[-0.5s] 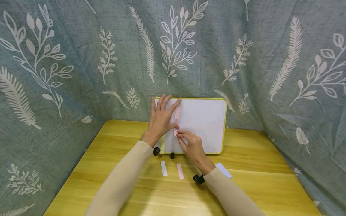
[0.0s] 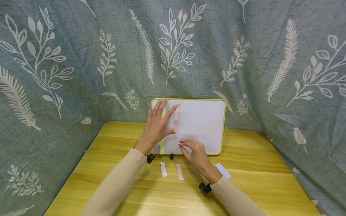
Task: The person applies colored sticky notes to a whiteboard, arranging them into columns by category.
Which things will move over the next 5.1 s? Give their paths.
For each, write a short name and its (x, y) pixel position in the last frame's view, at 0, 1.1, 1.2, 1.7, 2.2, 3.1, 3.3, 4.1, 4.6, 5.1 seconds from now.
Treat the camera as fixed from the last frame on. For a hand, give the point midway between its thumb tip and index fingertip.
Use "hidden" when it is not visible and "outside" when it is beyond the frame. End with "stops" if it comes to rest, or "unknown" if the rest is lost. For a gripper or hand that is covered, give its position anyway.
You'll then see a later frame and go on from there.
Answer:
pink sticky strip: hidden hidden hidden hidden hidden (181, 172) (181, 171) (181, 168) (180, 167) (180, 165)
left hand: (180, 119) (178, 163) (178, 166) (176, 174) (177, 175) (183, 178) stops
right hand: (183, 145) (182, 171) (182, 173) (182, 172) (182, 170) (182, 166) (183, 166) (183, 164) (184, 160) (185, 158)

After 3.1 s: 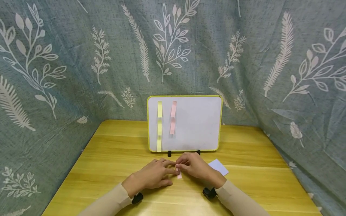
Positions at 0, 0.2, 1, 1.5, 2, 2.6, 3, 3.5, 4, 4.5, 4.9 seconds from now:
pink sticky strip: (178, 170) (178, 169) (178, 166) (178, 165) (178, 163) (181, 145) (179, 144) (176, 143) (172, 142) stops
left hand: (181, 175) (181, 175) (180, 175) (181, 175) (181, 176) (181, 176) (182, 167) (165, 137) (163, 128) (164, 127) (166, 127)
right hand: (180, 164) (181, 164) (181, 161) (182, 158) (183, 156) (186, 145) (185, 146) (181, 146) (177, 145) stops

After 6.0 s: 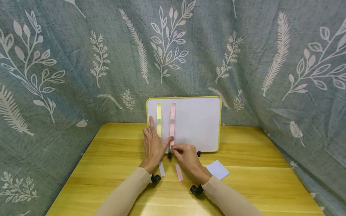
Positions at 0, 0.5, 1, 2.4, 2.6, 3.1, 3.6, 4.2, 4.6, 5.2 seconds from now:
blue sticky note pad: (218, 170) (218, 170) (218, 170) (218, 170) (218, 170) (218, 170) (212, 170) (213, 171) (205, 172) (194, 173)
left hand: (167, 126) (167, 126) (167, 129) (166, 135) (168, 138) (175, 150) (183, 160) (194, 170) (197, 172) (191, 173)
right hand: (176, 147) (176, 147) (175, 148) (186, 152) (188, 153) (197, 156) (209, 167) (213, 170) (206, 172) (194, 172)

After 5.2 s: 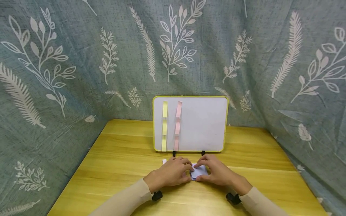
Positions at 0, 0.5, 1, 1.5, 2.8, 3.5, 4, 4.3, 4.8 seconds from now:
right hand: (199, 171) (200, 171) (201, 169) (205, 165) (200, 173) (201, 169) (201, 169) (202, 166) (204, 162)

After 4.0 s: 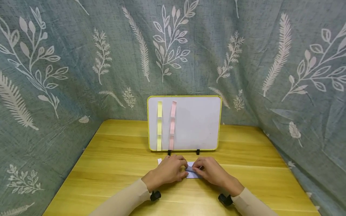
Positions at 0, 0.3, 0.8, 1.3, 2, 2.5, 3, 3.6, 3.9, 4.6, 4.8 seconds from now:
blue square sticky note: (192, 167) (193, 167) (193, 164) (194, 164) (195, 159) (198, 155) (203, 143) (203, 126) (200, 118) (196, 110) (194, 109)
left hand: (192, 169) (190, 169) (192, 173) (193, 174) (191, 175) (191, 174) (192, 175) (193, 162) (192, 140) (186, 108) (187, 102)
right hand: (196, 168) (196, 164) (198, 161) (199, 160) (201, 153) (206, 149) (210, 140) (211, 129) (208, 124) (202, 116) (201, 114)

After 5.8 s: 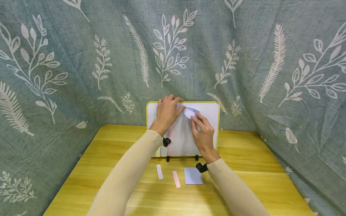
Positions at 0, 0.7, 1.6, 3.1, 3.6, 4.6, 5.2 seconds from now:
left hand: (188, 104) (188, 104) (187, 103) (187, 106) (190, 123) (192, 166) (192, 175)
right hand: (195, 118) (191, 119) (185, 118) (201, 121) (201, 128) (201, 145) (200, 149)

